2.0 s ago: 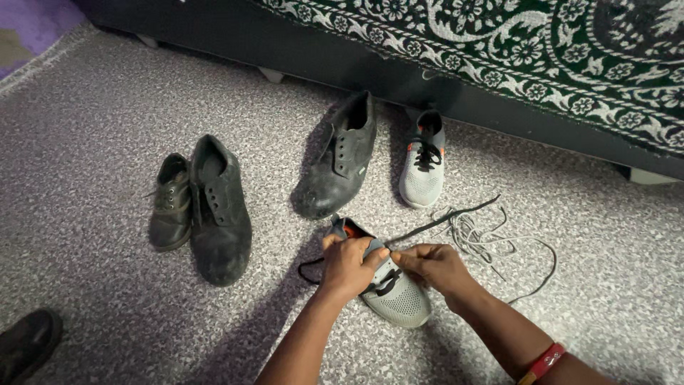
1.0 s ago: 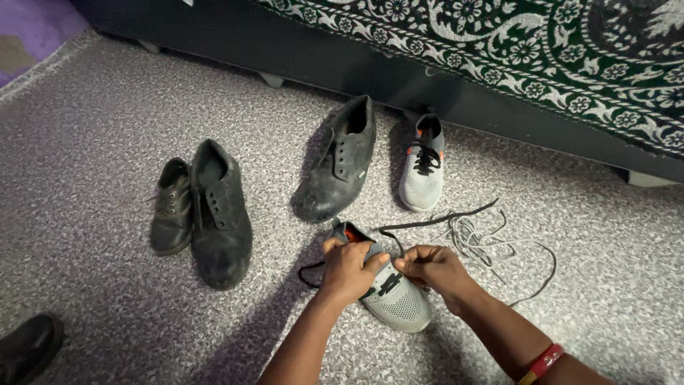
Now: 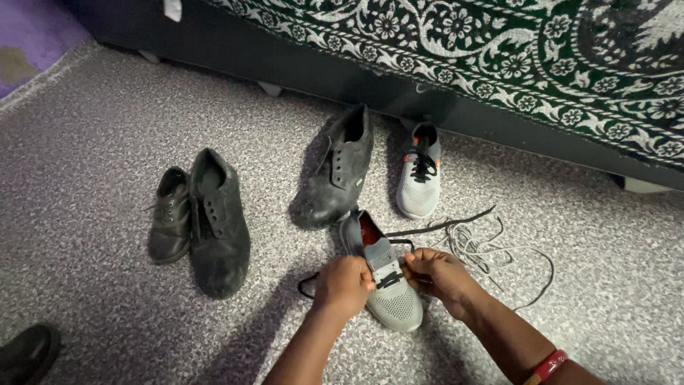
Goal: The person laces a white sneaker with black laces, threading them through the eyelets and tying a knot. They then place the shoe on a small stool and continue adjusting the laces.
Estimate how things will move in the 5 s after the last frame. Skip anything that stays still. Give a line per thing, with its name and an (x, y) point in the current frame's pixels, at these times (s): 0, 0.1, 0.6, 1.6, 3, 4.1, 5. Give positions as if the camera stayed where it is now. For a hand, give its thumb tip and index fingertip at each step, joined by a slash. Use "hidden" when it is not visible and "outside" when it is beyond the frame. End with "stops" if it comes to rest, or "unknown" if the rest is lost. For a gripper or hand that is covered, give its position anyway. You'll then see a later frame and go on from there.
black shoelace: (409, 248) (410, 248) (410, 251) (398, 220) (402, 227) (399, 248) (397, 225)
left hand: (372, 283)/(367, 281) (360, 277)/(362, 277) (350, 279)/(352, 282) (365, 227)/(364, 224) (292, 190)/(280, 180) (327, 201)/(328, 201) (342, 214)/(345, 214)
right hand: (409, 256)/(407, 267) (409, 257)/(407, 268) (406, 261)/(409, 274) (417, 223)/(410, 238) (445, 234)/(441, 235) (440, 267)/(442, 264) (422, 227)/(416, 238)

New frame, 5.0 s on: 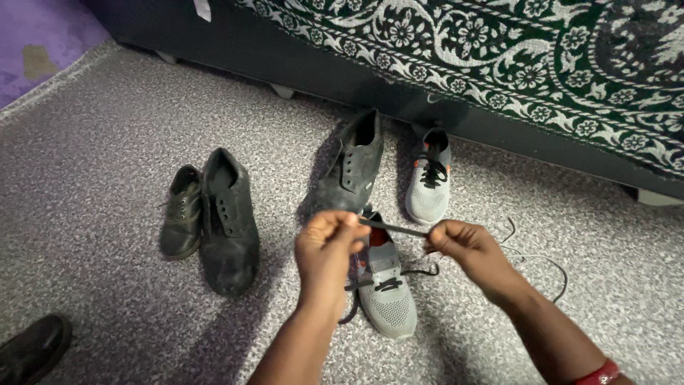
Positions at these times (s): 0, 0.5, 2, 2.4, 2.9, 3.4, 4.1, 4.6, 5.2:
black shoelace: (406, 231) (391, 211) (396, 268) (448, 291) (384, 281) (383, 284) (380, 285) (375, 284) (373, 284)
left hand: (353, 218)/(355, 218) (277, 198)/(275, 200) (389, 259)/(391, 259) (337, 267)/(340, 257) (366, 282)/(367, 262) (358, 289)/(362, 266) (359, 292)/(366, 268) stops
right hand: (432, 234)/(424, 244) (471, 204)/(469, 232) (408, 268)/(401, 269) (513, 200)/(509, 198) (392, 279)/(395, 276) (388, 282)/(388, 276) (387, 284)/(388, 277) (385, 286)/(383, 275) (385, 287)/(382, 276)

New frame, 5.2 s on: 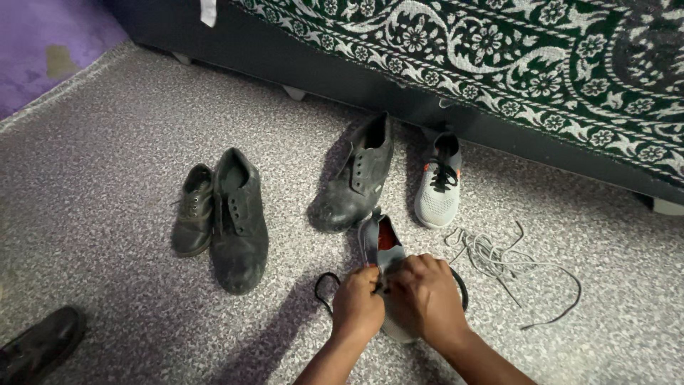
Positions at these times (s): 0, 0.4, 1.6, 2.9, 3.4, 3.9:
black shoelace: (384, 287) (385, 290) (382, 289) (380, 284) (344, 279) (378, 283)
left hand: (370, 292)/(379, 272) (371, 289)/(380, 276) (371, 284)/(370, 282) (364, 269)/(360, 274) (305, 234)/(308, 238) (373, 280)/(368, 275)
right hand: (396, 290)/(393, 279) (394, 286)/(395, 283) (386, 292)/(391, 278) (382, 298)/(388, 278) stops

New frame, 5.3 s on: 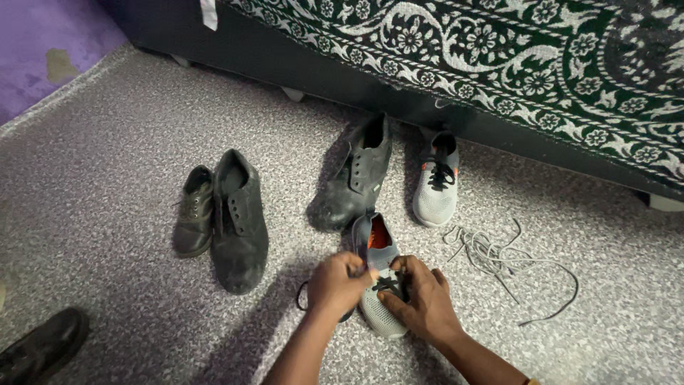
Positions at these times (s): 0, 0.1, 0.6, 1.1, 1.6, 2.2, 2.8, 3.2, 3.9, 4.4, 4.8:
light grey mesh sneaker: (383, 275) (383, 274) (382, 276) (381, 276) (385, 275) (387, 275) (388, 276) (386, 275) (387, 276) (393, 275) (396, 280)
black shoelace: (376, 281) (377, 282) (361, 279) (346, 261) (347, 263) (369, 279) (349, 270) (349, 285) (353, 302) (340, 266) (349, 245)
left hand: (371, 273)/(358, 268) (373, 278)/(361, 276) (343, 251)/(339, 254) (310, 227)/(305, 233) (320, 236)/(318, 231) (365, 271)/(358, 274) (332, 249)/(327, 249) (341, 246)/(320, 226) (372, 258)/(364, 278) (331, 221)/(340, 243) (261, 193)/(276, 202)
right hand: (380, 297)/(394, 269) (381, 297)/(395, 269) (379, 296)/(393, 266) (380, 296)/(393, 265) (379, 296)/(393, 266) (380, 297)/(393, 266) (380, 297)/(394, 271) (380, 297)/(393, 267) (379, 295)/(380, 269) (409, 256)/(405, 265) (414, 267)/(415, 275)

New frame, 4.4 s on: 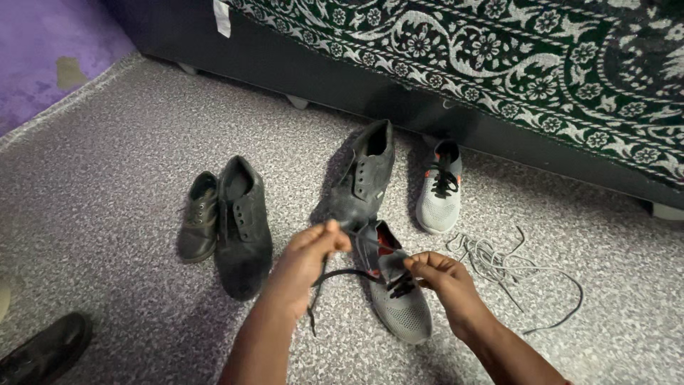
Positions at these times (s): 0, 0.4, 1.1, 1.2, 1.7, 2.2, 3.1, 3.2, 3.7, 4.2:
black shoelace: (342, 272) (351, 251) (386, 274) (397, 267) (391, 259) (391, 248) (402, 264) (404, 264) (338, 273) (326, 286)
left hand: (333, 228)/(342, 249) (265, 200)/(279, 208) (391, 259)/(390, 279) (394, 275)/(392, 282) (369, 263)/(367, 259) (339, 251)/(331, 263) (408, 272)/(404, 267) (405, 270)/(400, 268) (394, 276)/(389, 276) (386, 286)/(384, 285)
right hand: (411, 263)/(407, 272) (416, 274)/(416, 282) (399, 293)/(384, 254) (395, 280)/(384, 259) (417, 258)/(420, 255) (457, 238)/(460, 231) (411, 261)/(418, 237) (413, 262)/(420, 238) (421, 281)/(416, 274) (405, 293)/(404, 286)

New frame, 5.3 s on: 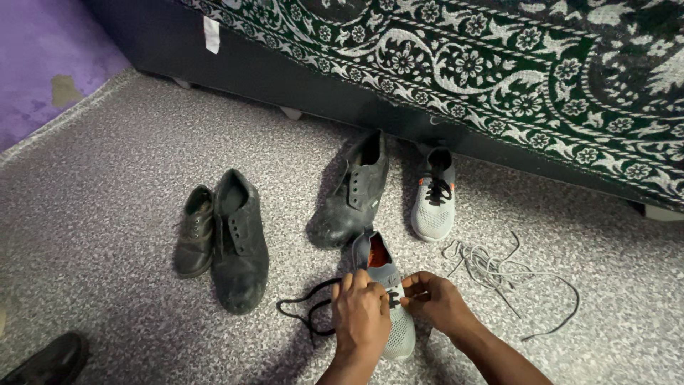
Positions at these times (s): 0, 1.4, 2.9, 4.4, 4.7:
right hand: (402, 302)/(402, 289) (399, 306)/(396, 287) (396, 304)/(399, 291) (400, 305)/(397, 301) (398, 304)/(396, 304)

